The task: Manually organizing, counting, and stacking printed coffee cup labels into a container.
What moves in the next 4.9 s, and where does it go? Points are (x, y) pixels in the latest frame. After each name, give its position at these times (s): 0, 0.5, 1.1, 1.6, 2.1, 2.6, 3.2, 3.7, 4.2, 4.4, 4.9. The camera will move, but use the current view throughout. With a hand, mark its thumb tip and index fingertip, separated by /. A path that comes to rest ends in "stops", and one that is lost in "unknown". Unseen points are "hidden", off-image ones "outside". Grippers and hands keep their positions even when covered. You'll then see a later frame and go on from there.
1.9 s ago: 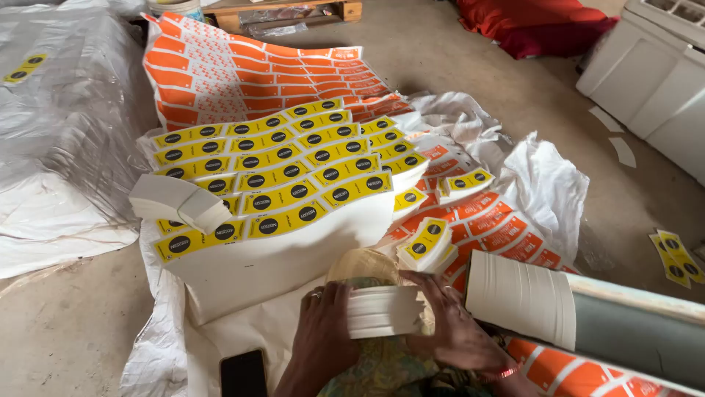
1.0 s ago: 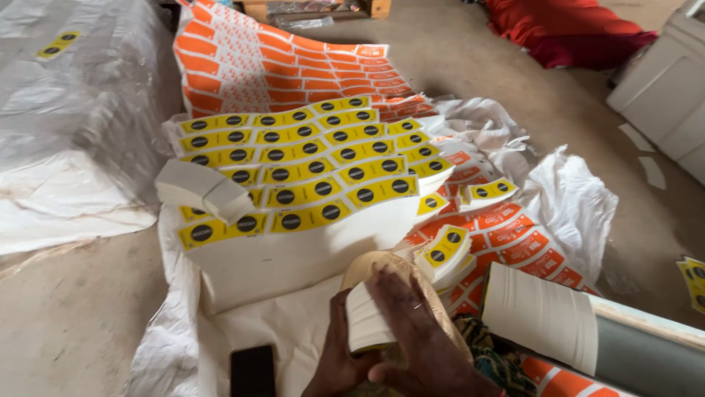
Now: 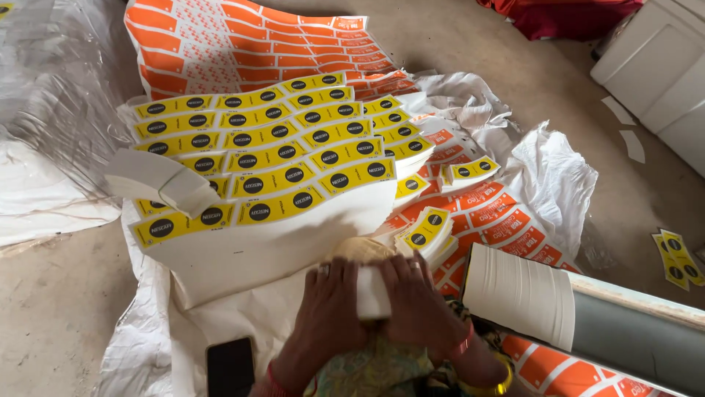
stack of yellow cup labels: (372, 292) (372, 305) (363, 300) (358, 301) (381, 308) (356, 311) (364, 308) (629, 297) (593, 302) (579, 300) (570, 285)
left hand: (369, 326)/(357, 271) (361, 326)/(358, 273) (371, 333)/(346, 275) (369, 334)/(344, 275) (374, 336)/(369, 283) (343, 342)/(342, 283) (346, 334)/(350, 282) (390, 303)/(392, 285) (433, 275)/(435, 263) (476, 195)/(480, 186) (458, 176)/(457, 170)
right hand: (375, 319)/(377, 261) (375, 324)/(372, 270) (385, 332)/(458, 247) (363, 354)/(384, 253) (376, 338)/(380, 270) (353, 343)/(368, 270) (380, 347)/(375, 277) (619, 295)/(662, 294) (579, 298)/(614, 302) (569, 298)/(597, 292) (560, 262)/(572, 241)

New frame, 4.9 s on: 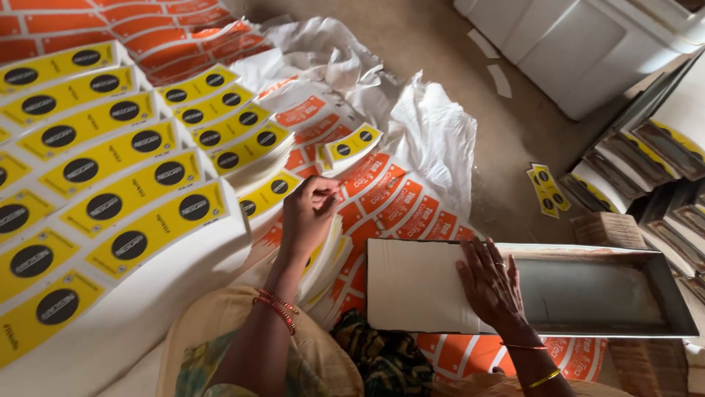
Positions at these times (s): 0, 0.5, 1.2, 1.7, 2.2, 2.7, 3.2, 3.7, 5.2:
stack of yellow cup labels: (349, 149) (349, 149) (330, 144) (329, 142) (367, 272) (342, 366) outside outside outside
left hand: (336, 193)/(333, 184) (319, 181)/(315, 173) (268, 164)/(264, 156) (255, 158)/(252, 153) (283, 168)/(273, 157) unknown
right hand: (462, 265)/(469, 236) (445, 253)/(456, 229) (337, 137)/(341, 145) (342, 134)/(341, 135) (406, 257)/(402, 243) outside outside outside outside

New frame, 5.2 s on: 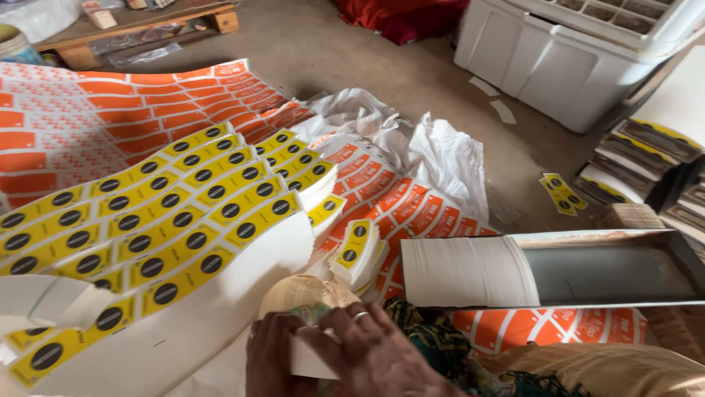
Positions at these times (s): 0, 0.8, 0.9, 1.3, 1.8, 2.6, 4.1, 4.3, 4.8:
stack of yellow cup labels: (313, 354) (527, 260) (525, 260) (525, 272) (513, 269) (523, 269) hidden hidden hidden
thick stack of yellow cup labels: (356, 249) (356, 249) (356, 249) (356, 249) (356, 249) (349, 260) (259, 390) (282, 379) (291, 364)
left hand: (318, 353)/(305, 321) (354, 265)/(353, 252) (355, 264)/(353, 252) (356, 259)/(354, 249) (341, 248)/(339, 239) (335, 230)/(324, 238) outside outside outside/(165, 390)
right hand: (316, 375)/(305, 329) (527, 275)/(549, 267) (523, 275)/(546, 267) (518, 259)/(535, 246) (504, 249)/(519, 229) (350, 265)/(350, 265) outside/(231, 387) outside/(257, 380) outside/(286, 348)

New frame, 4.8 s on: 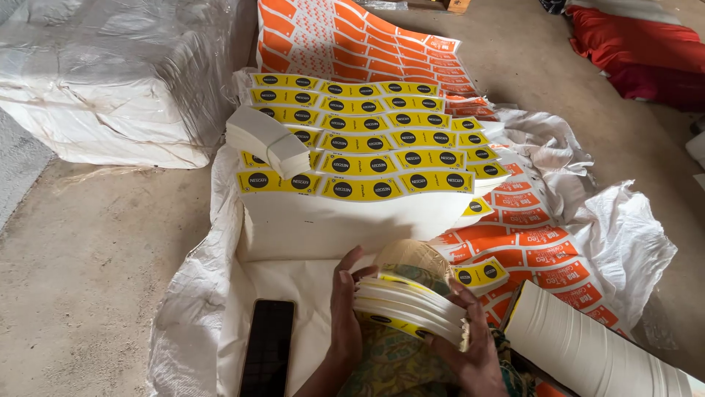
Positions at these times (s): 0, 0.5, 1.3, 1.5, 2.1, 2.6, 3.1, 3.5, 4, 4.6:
thick stack of yellow cup labels: (409, 308) (403, 309) (414, 314) (413, 317) (415, 327) (407, 312) (401, 309) (390, 313) (390, 314) (408, 312)
left hand: (341, 273)/(366, 256) (347, 287)/(353, 281) (346, 281)/(368, 265) (353, 286)/(373, 264) (384, 340)/(397, 287) (405, 340)/(396, 291) (397, 340)/(393, 287) (396, 341)/(388, 291) (402, 338)/(390, 291) (400, 337)/(395, 291)
right hand: (430, 340)/(452, 288) (430, 343)/(441, 299) (446, 350)/(448, 297) (435, 350)/(438, 294) (418, 353)/(431, 296) (407, 344)/(454, 277) (399, 375)/(441, 297) (382, 365)/(415, 291) (376, 363)/(408, 295) (378, 366)/(409, 296)

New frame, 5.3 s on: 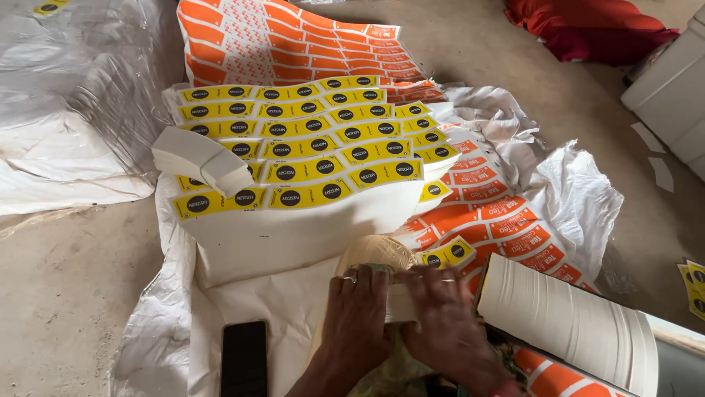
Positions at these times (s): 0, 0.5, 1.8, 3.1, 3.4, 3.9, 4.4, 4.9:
thick stack of yellow cup labels: (399, 301) (392, 309) (392, 297) (400, 302) (402, 305) (391, 303) (378, 351) (390, 321)
left hand: (382, 330)/(383, 287) (382, 331)/(379, 285) (374, 326)/(365, 278) (389, 323)/(386, 276) (378, 321)/(383, 285) (366, 324)/(371, 283) (363, 370)/(393, 325) (374, 334)/(381, 295)
right hand: (405, 330)/(401, 273) (390, 322)/(401, 275) (407, 316)/(406, 267) (423, 333)/(410, 274) (418, 331)/(416, 280) (403, 321)/(412, 276) (423, 348)/(405, 332) (388, 340)/(396, 284)

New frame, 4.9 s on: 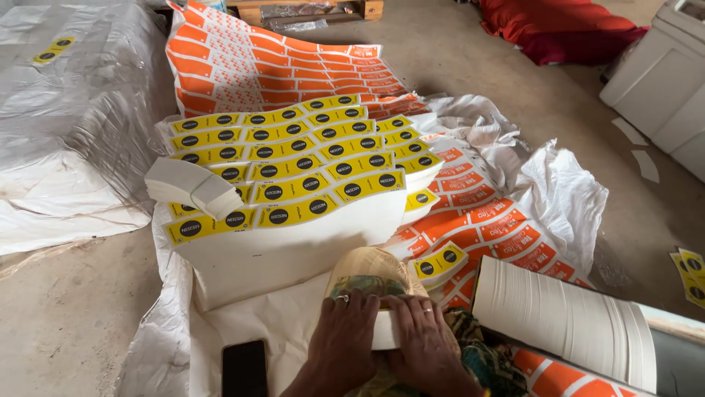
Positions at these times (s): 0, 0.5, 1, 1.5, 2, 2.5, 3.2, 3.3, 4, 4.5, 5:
thick stack of yellow cup labels: (384, 329) (382, 329) (368, 326) (366, 321) (375, 320) (374, 329) (383, 312) (387, 309) (387, 319) (384, 314) (380, 318)
left hand: (370, 343)/(375, 304) (387, 340)/(370, 292) (383, 337)/(371, 303) (378, 342)/(372, 298) (380, 344)/(371, 297) (384, 350)/(375, 306) (382, 336)/(371, 292) (383, 340)/(371, 297) (373, 342)/(371, 305) (380, 336)/(371, 289) (368, 343)/(369, 302)
right hand: (384, 348)/(388, 292) (412, 367)/(410, 335) (413, 331)/(410, 302) (434, 366)/(481, 301) (410, 354)/(400, 312) (383, 379)/(421, 289) (396, 338)/(392, 289) (398, 337)/(390, 289) (404, 339)/(388, 297) (382, 350)/(390, 264) (390, 339)/(383, 292)

